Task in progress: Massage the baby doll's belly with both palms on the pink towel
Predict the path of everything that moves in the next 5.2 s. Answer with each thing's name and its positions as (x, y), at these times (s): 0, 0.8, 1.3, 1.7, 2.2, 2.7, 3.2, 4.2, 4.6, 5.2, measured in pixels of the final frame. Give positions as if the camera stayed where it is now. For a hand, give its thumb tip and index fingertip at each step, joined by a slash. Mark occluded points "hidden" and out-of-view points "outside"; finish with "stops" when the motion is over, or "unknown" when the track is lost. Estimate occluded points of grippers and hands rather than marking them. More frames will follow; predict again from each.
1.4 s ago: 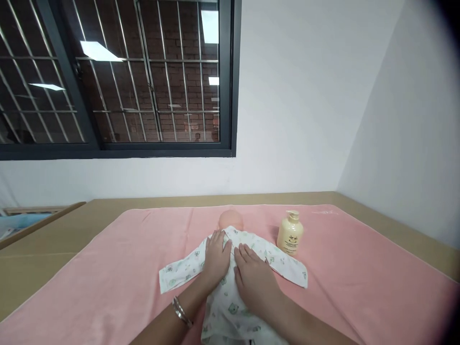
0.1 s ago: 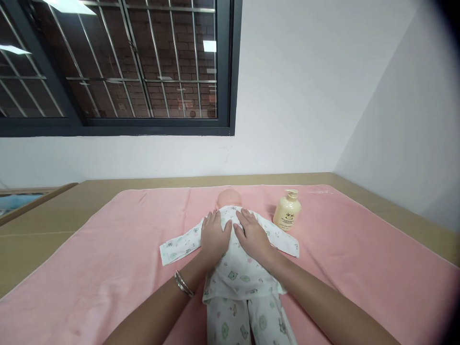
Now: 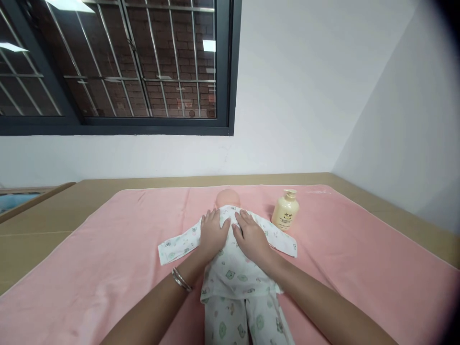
left hand: (227, 219)/(221, 210) (231, 230)/(232, 218) (231, 235)/(231, 221) (221, 218)/(222, 209) (224, 224)/(224, 213) (223, 225)/(223, 214) (222, 226)/(220, 212) (261, 182)/(273, 187) (268, 180)/(278, 185) (234, 206)/(242, 203)
right hand: (235, 225)/(235, 214) (236, 221)/(237, 209) (238, 216)/(237, 206) (226, 250)/(223, 227) (236, 220)/(237, 208) (234, 229)/(230, 215) (238, 226)/(233, 211) (294, 195)/(289, 182) (290, 192)/(286, 194) (284, 193)/(284, 200)

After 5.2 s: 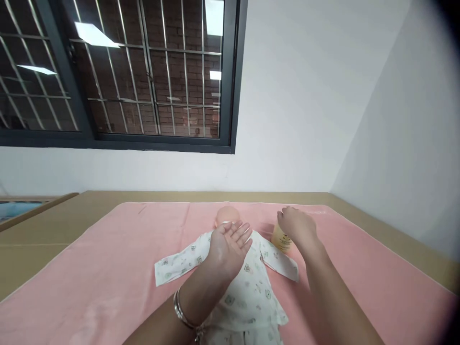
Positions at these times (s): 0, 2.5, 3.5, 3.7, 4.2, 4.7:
baby doll in white patterned pajamas: (236, 295) (236, 295) (236, 288) stops
left hand: (235, 223)/(243, 220) (234, 244)/(230, 225) (222, 240)/(224, 231) (224, 241)/(226, 232) (227, 245)/(230, 233) (229, 239)/(229, 226)
right hand: (284, 212)/(284, 219) (264, 286)/(273, 233) (232, 248)/(233, 231) (231, 242)/(223, 233) (229, 247)/(223, 234) (234, 255)/(233, 238)

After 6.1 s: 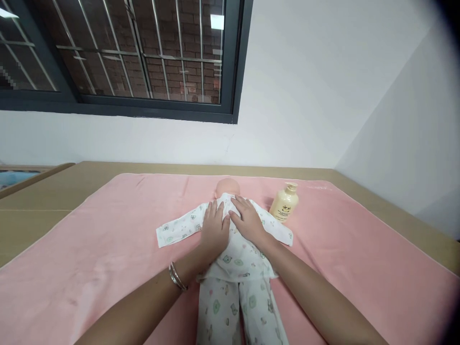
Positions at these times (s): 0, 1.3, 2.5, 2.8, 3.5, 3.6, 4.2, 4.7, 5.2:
left hand: (226, 215)/(224, 203) (219, 203)/(219, 197) (224, 210)/(225, 200) (224, 210)/(225, 200) (223, 207)/(223, 199) (225, 210)/(224, 201) (223, 208)/(223, 197) (222, 212)/(223, 202) (220, 212)/(221, 203)
right hand: (231, 212)/(230, 198) (227, 218)/(225, 206) (233, 211)/(235, 198) (233, 210)/(235, 199) (229, 226)/(229, 209) (231, 213)/(233, 201) (230, 230)/(230, 212) (229, 213)/(231, 199) (242, 205)/(237, 193)

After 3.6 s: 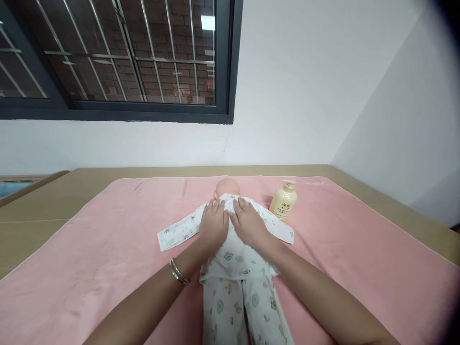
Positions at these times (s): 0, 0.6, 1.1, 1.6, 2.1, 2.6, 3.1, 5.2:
left hand: (225, 211)/(224, 202) (224, 209)/(223, 198) (223, 214)/(223, 203) (221, 213)/(222, 204) (220, 213)/(221, 204) (220, 213)/(221, 204) (228, 219)/(230, 206) (237, 212)/(263, 212)
right hand: (232, 213)/(233, 202) (231, 231)/(230, 213) (230, 213)/(231, 200) (243, 205)/(236, 193) (236, 212)/(230, 198) (234, 213)/(233, 195) (258, 195)/(253, 177) (214, 340)/(211, 277)

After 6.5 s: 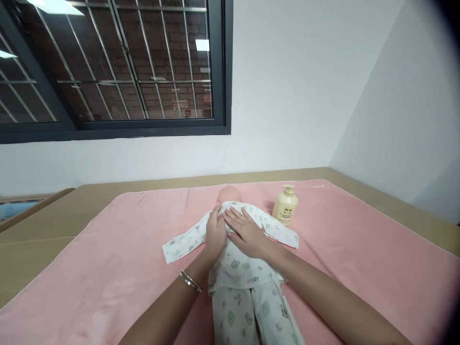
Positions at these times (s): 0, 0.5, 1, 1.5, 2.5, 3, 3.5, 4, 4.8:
left hand: (222, 213)/(223, 204) (220, 214)/(223, 209) (221, 215)/(223, 208) (227, 214)/(227, 206) (228, 217)/(224, 207) (227, 221)/(225, 209) (229, 219)/(229, 208) (230, 223)/(229, 213) (232, 228)/(230, 214)
right hand: (229, 229)/(222, 212) (228, 231)/(222, 216) (230, 231)/(222, 218) (236, 219)/(236, 206) (232, 233)/(230, 217) (238, 227)/(238, 212) (240, 217)/(235, 206) (240, 219)/(236, 206) (238, 215)/(240, 204)

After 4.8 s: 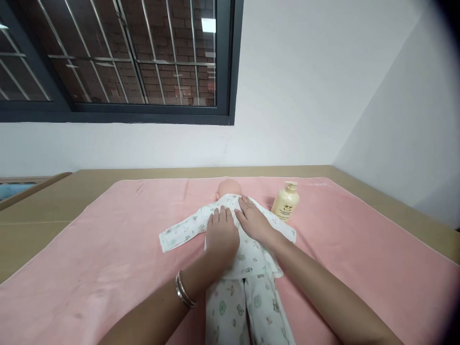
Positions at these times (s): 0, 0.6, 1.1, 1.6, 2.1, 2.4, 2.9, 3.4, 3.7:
left hand: (229, 222)/(228, 208) (227, 212)/(227, 202) (227, 214)/(228, 204) stops
right hand: (236, 209)/(238, 198) (234, 214)/(235, 200) (234, 214)/(235, 199) (234, 224)/(235, 209) (231, 229)/(231, 212) (236, 215)/(233, 203) stops

